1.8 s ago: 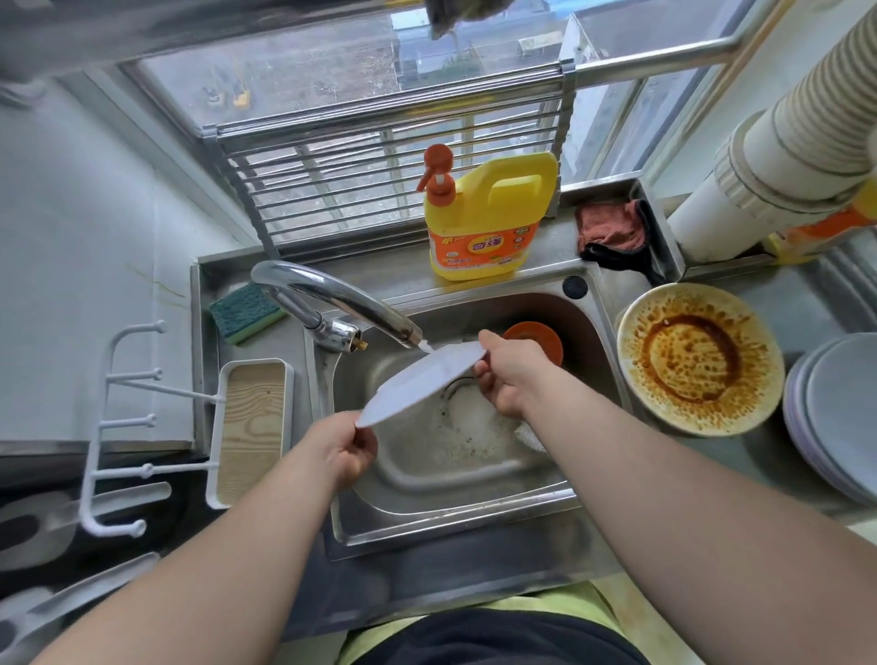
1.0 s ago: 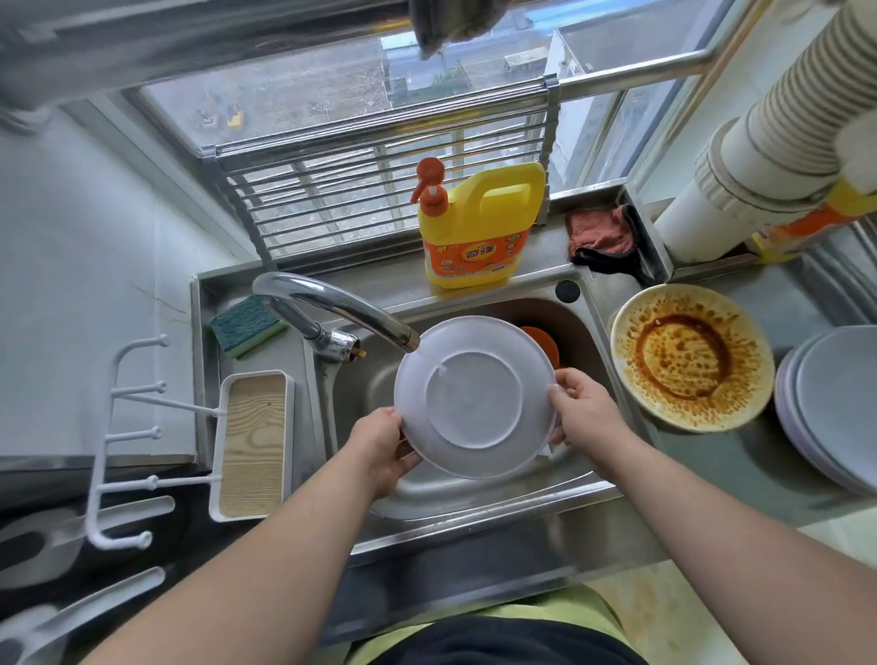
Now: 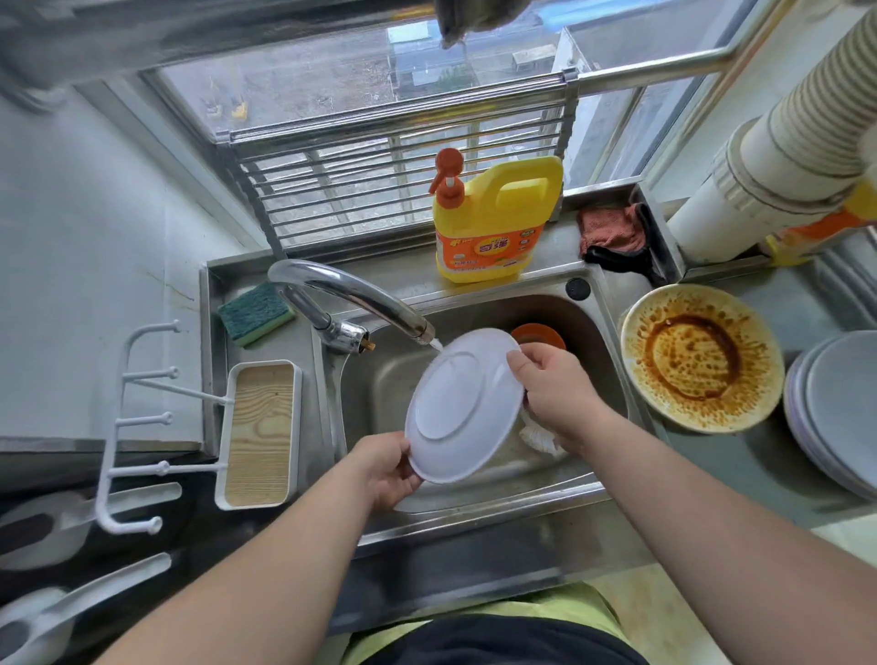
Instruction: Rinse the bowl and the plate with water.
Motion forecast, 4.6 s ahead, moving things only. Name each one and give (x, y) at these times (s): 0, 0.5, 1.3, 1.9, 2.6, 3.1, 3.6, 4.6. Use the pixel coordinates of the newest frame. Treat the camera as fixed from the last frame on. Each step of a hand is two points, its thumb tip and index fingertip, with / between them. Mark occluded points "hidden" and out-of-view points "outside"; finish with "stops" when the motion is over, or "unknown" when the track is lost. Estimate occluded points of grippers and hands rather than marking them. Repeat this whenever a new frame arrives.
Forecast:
clean white plate: (465, 404) (514, 358) (438, 403) (491, 386) (456, 387) (526, 337) (445, 378) (494, 388)
left hand: (421, 454)/(430, 441) (441, 343)/(451, 342) (370, 435)/(381, 438) (412, 393)/(428, 377) (374, 366)/(396, 364) (426, 326)/(443, 325) (363, 323)/(370, 330) (476, 458)/(496, 462)
right hand: (512, 351)/(499, 365) (597, 361)/(580, 363) (492, 347)/(487, 368) (564, 369)/(545, 379) (521, 342)/(499, 354) (591, 311)/(565, 315) (512, 376)/(488, 382) (599, 360)/(580, 364)

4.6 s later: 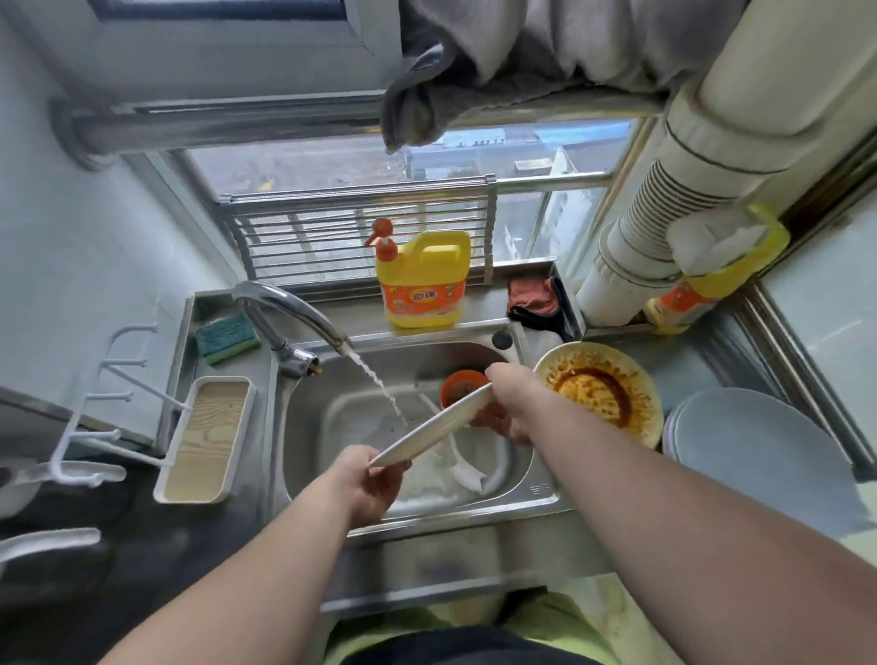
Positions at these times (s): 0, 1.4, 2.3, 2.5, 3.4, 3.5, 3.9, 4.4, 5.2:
clean white plate: (433, 426) (718, 468) (740, 456) stops
sauce-stained shallow white bowl: (603, 391) (603, 391) (576, 402) (525, 408) (349, 401) (351, 400) (391, 381) (437, 380) (401, 395)
left hand: (391, 468)/(406, 472) (695, 420)/(683, 412) (513, 423)/(521, 426) (464, 426)/(470, 427) (273, 388)/(280, 408) (279, 394)/(286, 409) (322, 402)/(335, 409) (374, 397)/(386, 407) (329, 383)/(336, 385)
right hand: (494, 387)/(480, 391) (874, 448)/(866, 461) (643, 346)/(638, 365) (593, 348)/(587, 370) (423, 371)/(423, 388) (422, 363)/(426, 382) (441, 333)/(447, 342) (485, 330)/(496, 340) (475, 369)/(473, 390)

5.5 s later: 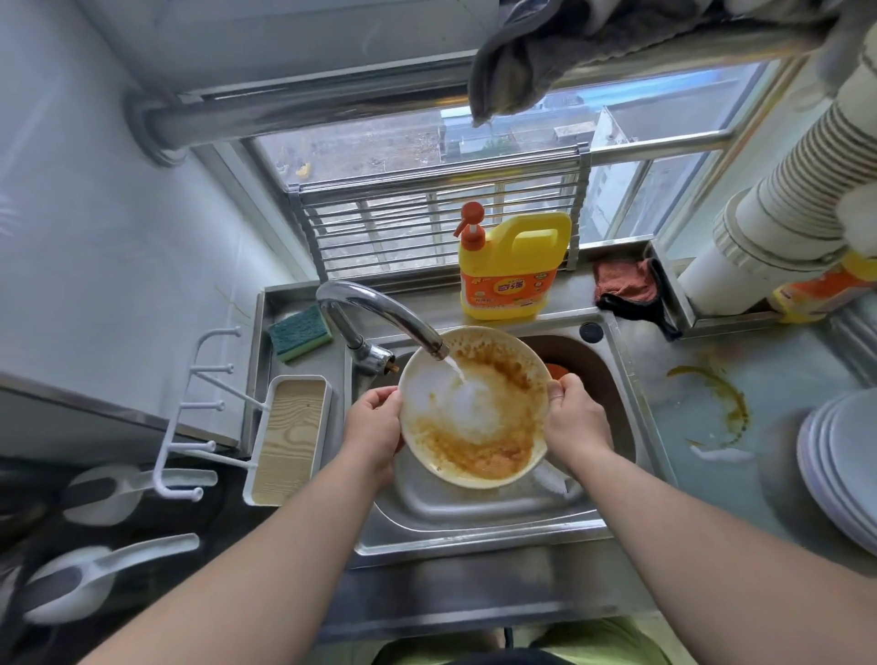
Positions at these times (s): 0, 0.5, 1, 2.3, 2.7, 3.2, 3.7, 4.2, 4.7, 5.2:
sauce-stained shallow white bowl: (476, 407) (447, 427) (429, 427) (477, 438) (492, 423) (514, 421) (525, 436) (476, 453) (446, 445) (420, 431)
left hand: (402, 394)/(406, 395) (375, 391)/(375, 407) (358, 400)/(354, 410) (391, 408)/(401, 436) (410, 428)/(425, 439) (442, 434)/(454, 439) (452, 446)/(463, 445) (400, 459)/(410, 459) (359, 440)/(370, 449) (332, 443)/(345, 458)
right hand: (559, 378)/(554, 403) (524, 401)/(519, 425) (510, 400)/(503, 418) (567, 402)/(560, 422) (576, 374)/(566, 384) (595, 366)/(591, 386) (603, 380)/(605, 399) (560, 409)/(565, 425) (518, 408)/(510, 421) (472, 370)/(483, 389)

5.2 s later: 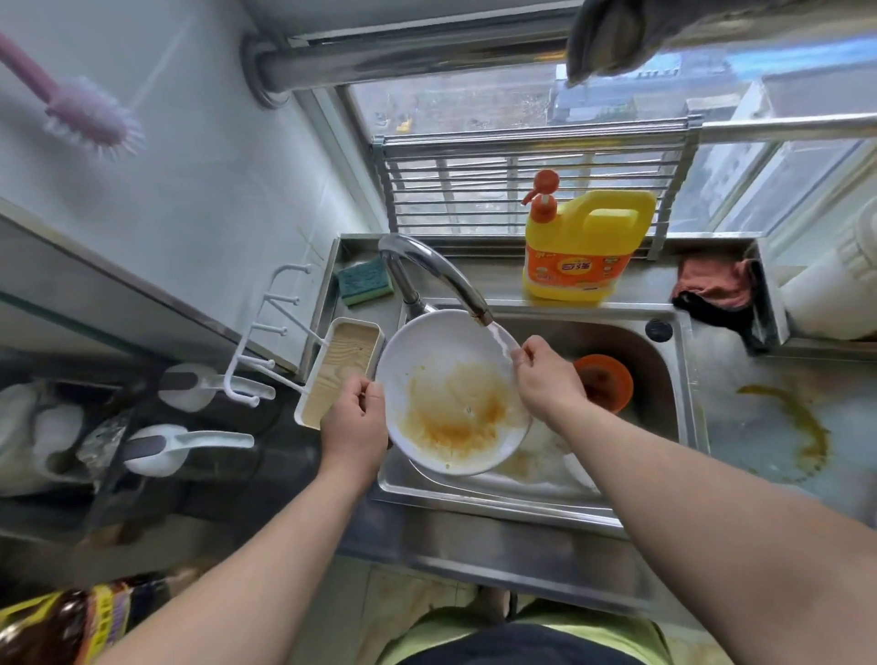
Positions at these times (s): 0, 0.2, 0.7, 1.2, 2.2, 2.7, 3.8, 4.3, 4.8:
sauce-stained shallow white bowl: (454, 392) (472, 396) (505, 378) (565, 368) (560, 351) (514, 337) (500, 404) (563, 396) (579, 364)
left hand: (372, 385)/(380, 400) (388, 400)/(399, 414) (421, 380)/(428, 398) (475, 361)/(483, 380) (482, 324)/(486, 328) (441, 301)/(445, 305) (426, 380)/(425, 386) (480, 381)/(488, 386) (502, 327)/(515, 339)
right hand: (517, 344)/(525, 366) (536, 338)/(546, 362) (576, 322)/(582, 346) (647, 316)/(655, 340) (654, 348)/(651, 371) (598, 338)/(591, 366) (578, 382)/(571, 388) (659, 349)/(649, 370) (674, 317)/(679, 347)

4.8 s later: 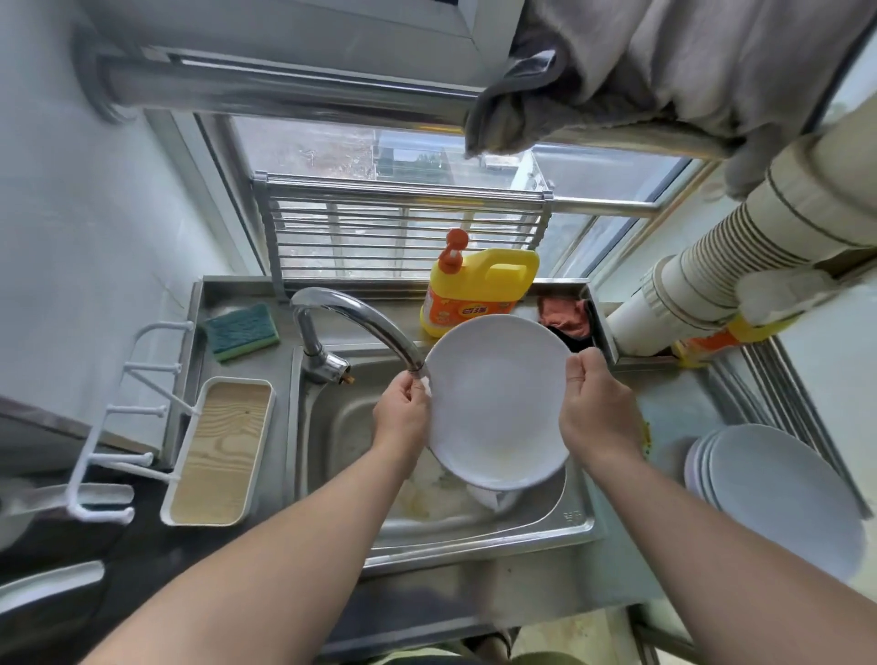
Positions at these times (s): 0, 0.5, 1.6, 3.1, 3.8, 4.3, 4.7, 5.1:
sauce-stained shallow white bowl: (500, 402) (486, 386) (416, 394) (435, 442) (485, 396) (403, 420) (407, 445) (454, 430)
left hand: (421, 373)/(435, 383) (419, 374)/(421, 367) (352, 366)/(354, 360) (362, 443)/(379, 421) (415, 390)/(419, 385) (345, 370)/(350, 371) (331, 421)/(333, 419) (405, 494)/(409, 483)
right hand: (573, 356)/(579, 379) (562, 355)/(561, 373) (478, 374)/(474, 396) (484, 399)/(471, 409) (553, 366)/(541, 372) (454, 398)/(448, 417) (459, 406)/(449, 401) (512, 375)/(506, 391)

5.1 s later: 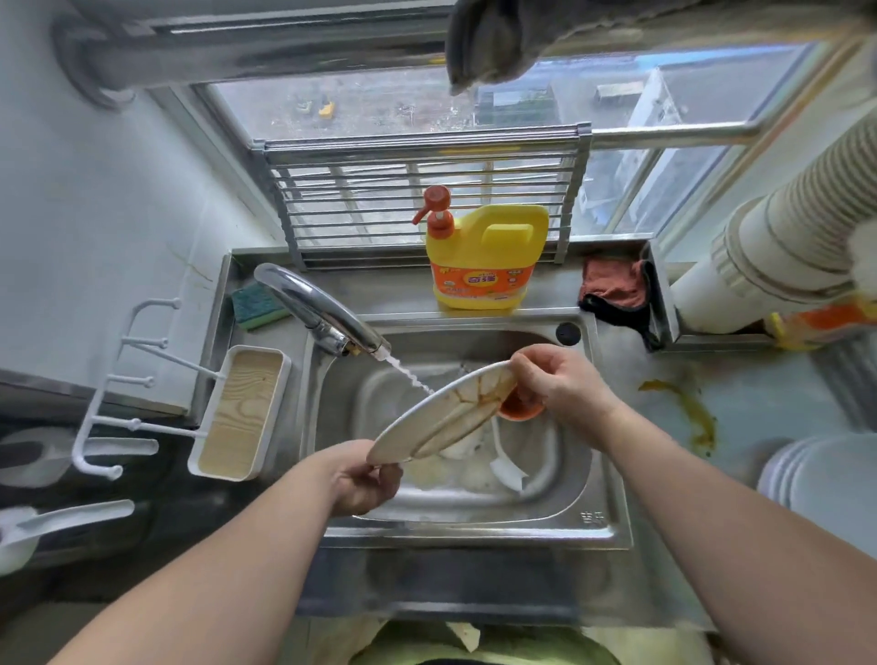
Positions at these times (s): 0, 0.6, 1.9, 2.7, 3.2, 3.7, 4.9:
sauce-stained shallow white bowl: (445, 413) (472, 430) (452, 438) (406, 427) (439, 415) (458, 391) (405, 416)
left hand: (399, 471)/(399, 462) (393, 428)/(411, 439) (385, 449)/(409, 460) (331, 433)/(346, 437) (364, 385)/(377, 400) (393, 385)/(392, 367) (333, 398)/(345, 405)
right hand: (509, 357)/(506, 374) (542, 383)/(519, 399) (496, 369)/(498, 412) (447, 368)/(435, 378) (512, 379)/(502, 386) (533, 377)/(523, 377) (472, 392)/(463, 399)

